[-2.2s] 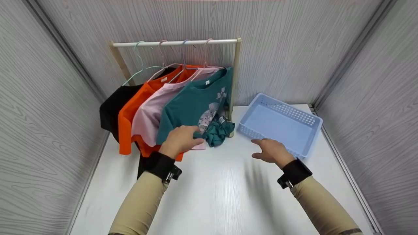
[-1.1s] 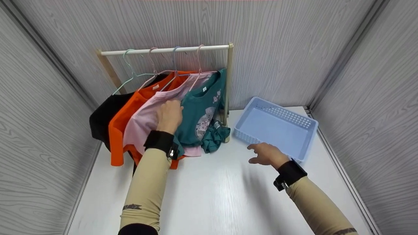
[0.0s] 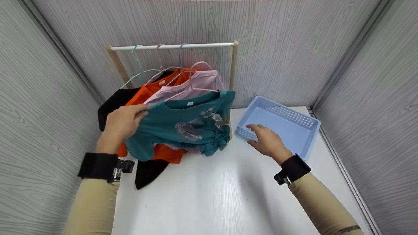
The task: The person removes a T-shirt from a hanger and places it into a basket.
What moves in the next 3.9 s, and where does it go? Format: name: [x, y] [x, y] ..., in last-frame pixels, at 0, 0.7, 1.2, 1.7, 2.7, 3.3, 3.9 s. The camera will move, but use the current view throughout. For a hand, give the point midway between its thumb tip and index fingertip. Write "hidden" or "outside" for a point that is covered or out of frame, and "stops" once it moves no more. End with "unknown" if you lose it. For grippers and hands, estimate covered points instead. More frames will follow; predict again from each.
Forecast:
teal T-shirt: [186, 125] [215, 144] [221, 147] [219, 146] [222, 152] [218, 160] [219, 168]
pink hanger: [191, 92] [223, 114] [225, 122] [214, 125] [227, 123] [236, 117] [228, 119]
left hand: [147, 109] [180, 122] [220, 116] [206, 121] [220, 117] [231, 112] [229, 110]
right hand: [244, 130] [249, 121] [250, 126] [265, 129] [250, 134] [223, 146] [213, 175]

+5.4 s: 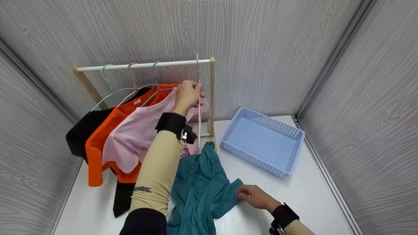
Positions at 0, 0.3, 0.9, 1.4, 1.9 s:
teal T-shirt: [201, 189] [201, 189] [195, 188] [201, 193] [215, 185]
left hand: [200, 85] [198, 95] [174, 168] [180, 181] [180, 185]
right hand: [235, 191] [231, 190] [190, 203] [205, 201] [218, 179]

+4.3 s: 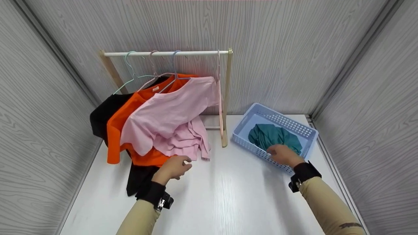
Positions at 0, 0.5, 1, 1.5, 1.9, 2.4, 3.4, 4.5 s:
pink T-shirt: [172, 118] [172, 118] [175, 116] [182, 116] [182, 116] [173, 120] [187, 156] [209, 175]
blue hanger: [176, 80] [176, 80] [176, 80] [178, 81] [178, 80] [158, 79] [182, 141] [208, 154]
left hand: [189, 162] [178, 137] [147, 102] [158, 106] [159, 103] [135, 108] [146, 150] [202, 155]
right hand: [266, 150] [247, 156] [246, 159] [250, 161] [249, 164] [246, 169] [235, 154] [230, 155]

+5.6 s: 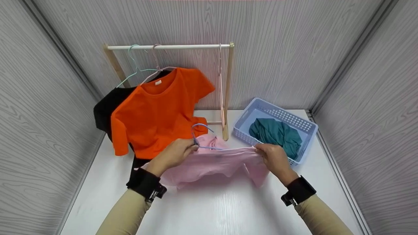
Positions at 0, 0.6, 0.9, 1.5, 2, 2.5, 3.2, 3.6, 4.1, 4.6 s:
pink T-shirt: [212, 163] [211, 164] [210, 165] [209, 167] [210, 170] [206, 176] [217, 168] [202, 174] stops
blue hanger: [200, 148] [195, 147] [194, 149] [197, 147] [209, 147] [223, 144] [229, 143] [214, 151] [186, 151] [186, 125]
left hand: [195, 146] [189, 147] [189, 149] [188, 147] [201, 147] [217, 139] [225, 140] [211, 144] [181, 145] [180, 119]
right hand: [253, 146] [252, 148] [251, 151] [253, 154] [238, 154] [212, 161] [192, 184] [210, 182] [237, 181] [244, 177]

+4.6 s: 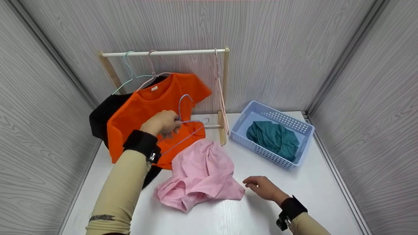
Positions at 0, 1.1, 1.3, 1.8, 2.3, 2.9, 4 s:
pink T-shirt: [201, 178] [201, 178] [201, 178] [201, 178] [196, 176] [197, 180] [227, 147]
blue hanger: [183, 131] [204, 87] [204, 88] [198, 85] stops
left hand: [177, 125] [204, 76] [203, 80] [174, 112] [173, 166] [174, 176] [175, 177]
right hand: [243, 181] [246, 184] [244, 184] [234, 174] [199, 170] [202, 181] [236, 126]

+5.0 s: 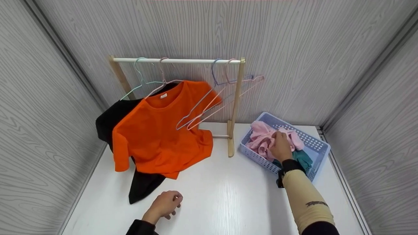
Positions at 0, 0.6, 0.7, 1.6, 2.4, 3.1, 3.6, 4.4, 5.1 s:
orange T-shirt: [163, 130] [163, 130] [163, 130] [163, 130] [168, 130] [170, 130] [164, 132] [159, 163] [190, 171]
pink hanger: [165, 84] [165, 84] [165, 84] [165, 84] [164, 84] [166, 82] [157, 85] [156, 144] [203, 152]
left hand: [180, 197] [191, 188] [192, 185] [160, 139] [139, 104] [141, 102] [129, 108] [121, 153] [166, 155]
right hand: [270, 137] [273, 145] [271, 147] [243, 179] [252, 187] [250, 191] [247, 193] [245, 195] [235, 162]

